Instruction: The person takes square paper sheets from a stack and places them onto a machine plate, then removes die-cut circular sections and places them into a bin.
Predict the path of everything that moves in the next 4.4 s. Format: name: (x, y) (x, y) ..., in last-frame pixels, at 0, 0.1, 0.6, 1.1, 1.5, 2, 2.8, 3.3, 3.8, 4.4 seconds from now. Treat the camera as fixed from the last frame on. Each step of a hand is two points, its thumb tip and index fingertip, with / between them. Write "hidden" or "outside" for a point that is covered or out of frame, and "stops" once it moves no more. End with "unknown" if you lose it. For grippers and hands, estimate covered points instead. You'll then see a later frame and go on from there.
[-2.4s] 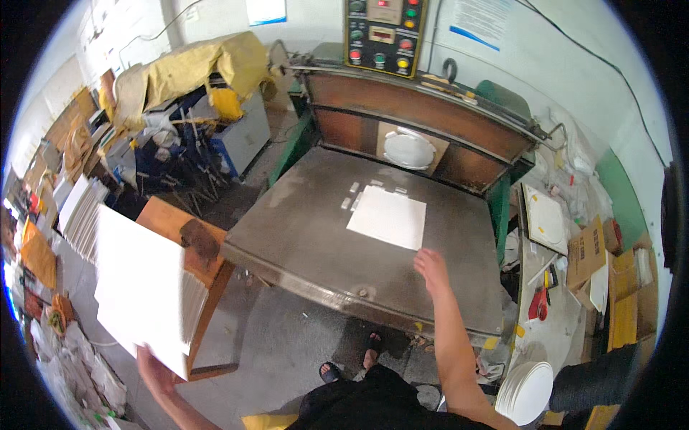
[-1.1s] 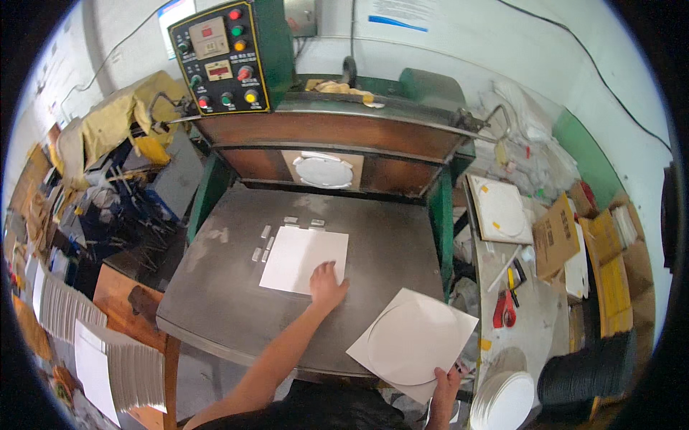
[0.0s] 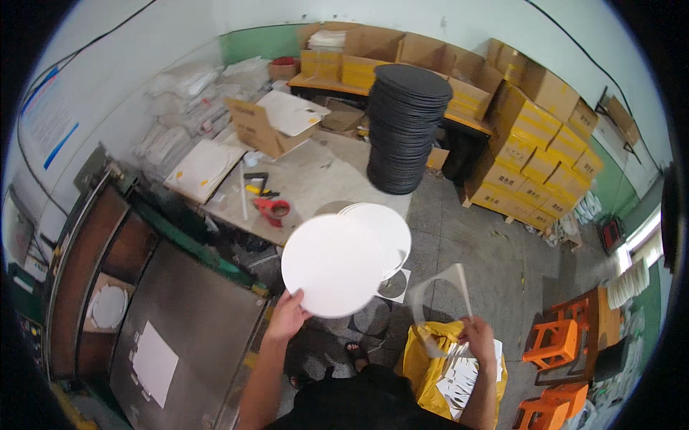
white paper sheet: (332, 266) (349, 237) (368, 235) (369, 229) stops
white paper sheet: (155, 363) (155, 363) (155, 363) (155, 363) (155, 363) (155, 363) (155, 363) (144, 354) (207, 308) (221, 332)
white paper sheet: hidden hidden hidden hidden hidden hidden (200, 428) (187, 390) (159, 363) (156, 366)
white paper offcut frame: (441, 309) (487, 295) hidden hidden hidden hidden hidden hidden hidden hidden
left hand: (301, 291)/(306, 281) (322, 263)/(325, 256) (345, 248)/(345, 249) (247, 401)/(242, 398) unknown
right hand: (466, 322)/(463, 323) (490, 321)/(489, 321) (436, 371)/(437, 375) (370, 314)/(373, 316) (306, 360)/(310, 359) (307, 387)/(311, 383) (151, 323)/(161, 320) (158, 329)/(159, 330) (253, 291)/(247, 287) (279, 330)/(276, 322)

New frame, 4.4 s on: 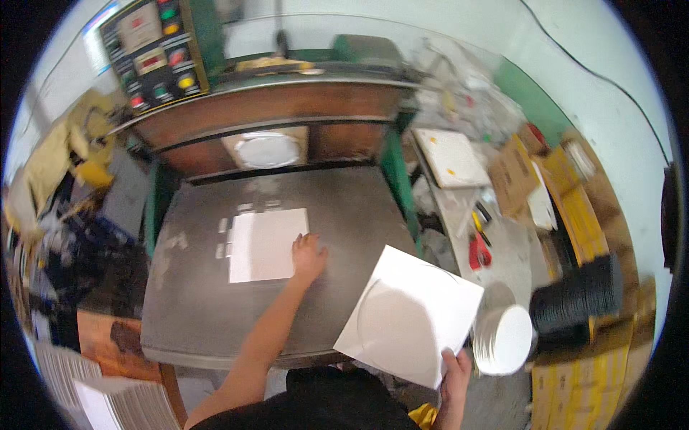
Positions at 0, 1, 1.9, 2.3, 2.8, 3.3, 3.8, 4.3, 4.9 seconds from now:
white paper sheet: (410, 315) (467, 367) (514, 344) (512, 336) stops
white paper sheet: (268, 245) (267, 231) (267, 231) (267, 231) (267, 231) (267, 231) (267, 231) (271, 235) (407, 292)
white paper sheet: hidden hidden hidden hidden (107, 423) outside (203, 372) (282, 317) (267, 247)
left hand: (323, 248)/(315, 235) (431, 353)/(430, 343) (494, 340)/(488, 341) (401, 361)/(398, 352) outside outside (197, 416)/(192, 403) (278, 351)/(281, 340) (295, 275)/(283, 267)
right hand: (445, 354)/(444, 345) (461, 390)/(454, 384) outside (419, 386)/(418, 389) (366, 357)/(367, 357) (336, 375)/(336, 371) (314, 222)/(316, 227) (306, 228)/(303, 227) (440, 314)/(439, 303)

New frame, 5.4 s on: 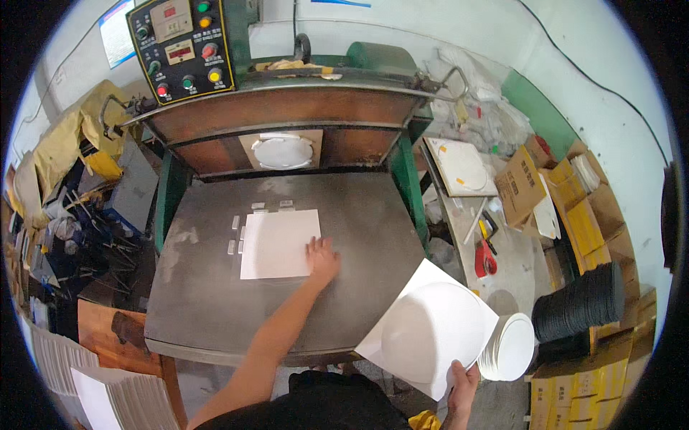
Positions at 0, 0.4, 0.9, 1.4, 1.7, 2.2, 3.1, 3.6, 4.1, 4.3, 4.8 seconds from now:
white paper sheet: (428, 330) (443, 346) (524, 339) (517, 349) (515, 337) stops
white paper sheet: (281, 244) (297, 241) (297, 241) (297, 241) hidden hidden hidden hidden (276, 243) (279, 236) (395, 252)
white paper sheet: hidden hidden hidden hidden hidden (103, 422) outside (182, 360) (285, 358) (291, 333) (279, 245)
white paper offcut frame: hidden (476, 355) outside hidden hidden hidden hidden hidden hidden hidden hidden
left hand: (337, 255)/(330, 242) (408, 334)/(410, 329) (495, 332)/(495, 328) (494, 340)/(489, 336) (434, 349)/(428, 341) outside outside (175, 408)/(174, 388) (270, 387)/(272, 377) (284, 369)/(287, 357) (286, 275)/(287, 272)
right hand: (457, 366)/(463, 351) (459, 376)/(455, 369) outside outside (435, 399)/(429, 400) (400, 364)/(399, 363) (380, 380)/(383, 380) (338, 340)/(326, 330) (313, 235)/(314, 237) (311, 232)/(309, 234) (431, 275)/(426, 267)

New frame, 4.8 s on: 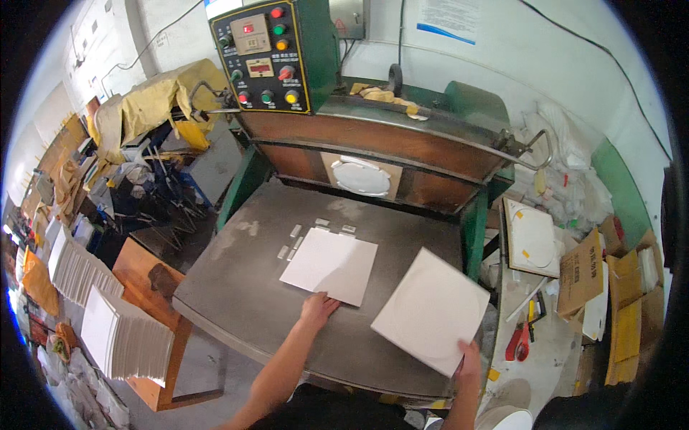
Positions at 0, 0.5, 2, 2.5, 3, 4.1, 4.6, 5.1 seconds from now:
white paper sheet: (432, 311) (431, 371) outside stops
white paper sheet: (329, 266) (327, 263) (333, 259) (333, 259) (333, 259) (333, 259) (333, 259) (349, 254)
white paper sheet: hidden hidden hidden hidden (104, 329) (137, 303) (284, 363) (323, 315)
left hand: (326, 294)/(328, 292) (371, 277)/(367, 261) outside/(483, 428) (417, 420)/(420, 411) (111, 369)/(110, 369) (124, 353)/(127, 340) (253, 388)/(256, 374) (314, 343)/(321, 335)
right hand: (458, 345)/(458, 334) (442, 409)/(449, 399) outside outside (372, 404)/(375, 404) (316, 406)/(317, 397) (375, 275)/(379, 276) (386, 273)/(383, 269)

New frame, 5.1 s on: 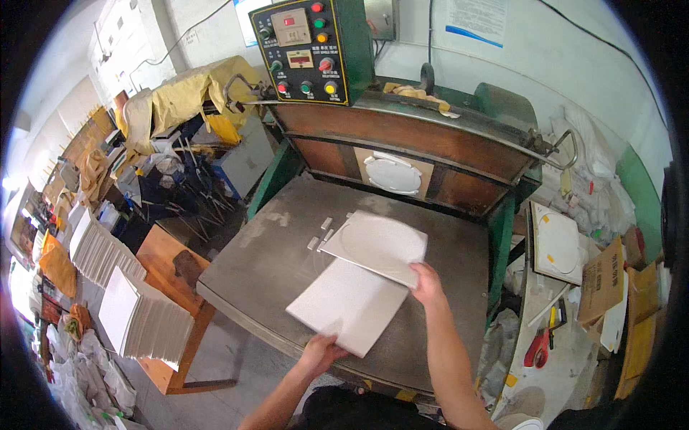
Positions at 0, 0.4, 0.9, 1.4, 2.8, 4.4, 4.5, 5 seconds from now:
white paper sheet: (378, 246) (453, 328) (449, 366) (415, 405) outside stops
white paper sheet: (348, 305) (358, 257) stops
white paper sheet: hidden hidden hidden hidden hidden (124, 337) (129, 341) (230, 350)
left hand: (336, 334)/(344, 326) (349, 287)/(355, 286) (394, 280)/(393, 262) (387, 383)/(398, 380) (423, 421)/(428, 410) (120, 367)/(125, 361) (124, 371)/(129, 364) (195, 378)/(200, 364)
right hand: (413, 267)/(410, 263) (475, 367)/(477, 356) (457, 414)/(463, 403) outside outside (383, 418)/(383, 420) (379, 423)/(379, 424) (396, 289)/(400, 287)

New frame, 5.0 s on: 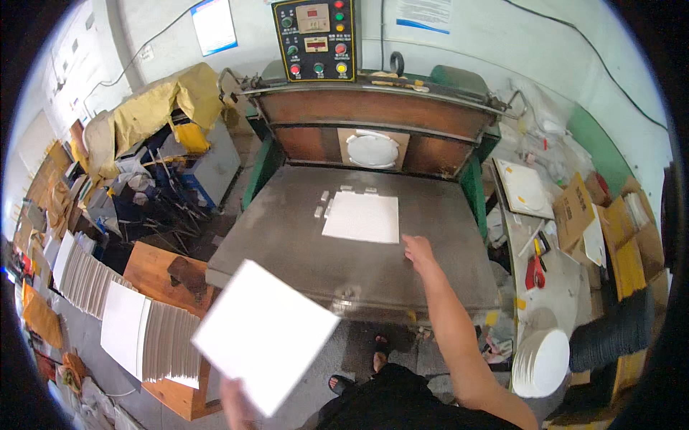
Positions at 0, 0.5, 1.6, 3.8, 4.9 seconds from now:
white paper sheet: (363, 217) (371, 210) (484, 300) (547, 358) (547, 358)
white paper sheet: (265, 335) (361, 279) (357, 222) hidden hidden
white paper sheet: (124, 328) (124, 328) (124, 328) (124, 328) (136, 378)
left hand: (235, 378)/(234, 363) (347, 311)/(351, 305) (400, 233)/(394, 221) (424, 349)/(421, 342) (136, 406)/(140, 398)
right hand: (405, 238)/(406, 238) (397, 216)/(394, 216) (502, 342)/(505, 334) (459, 401)/(458, 404) (403, 370)/(404, 369)

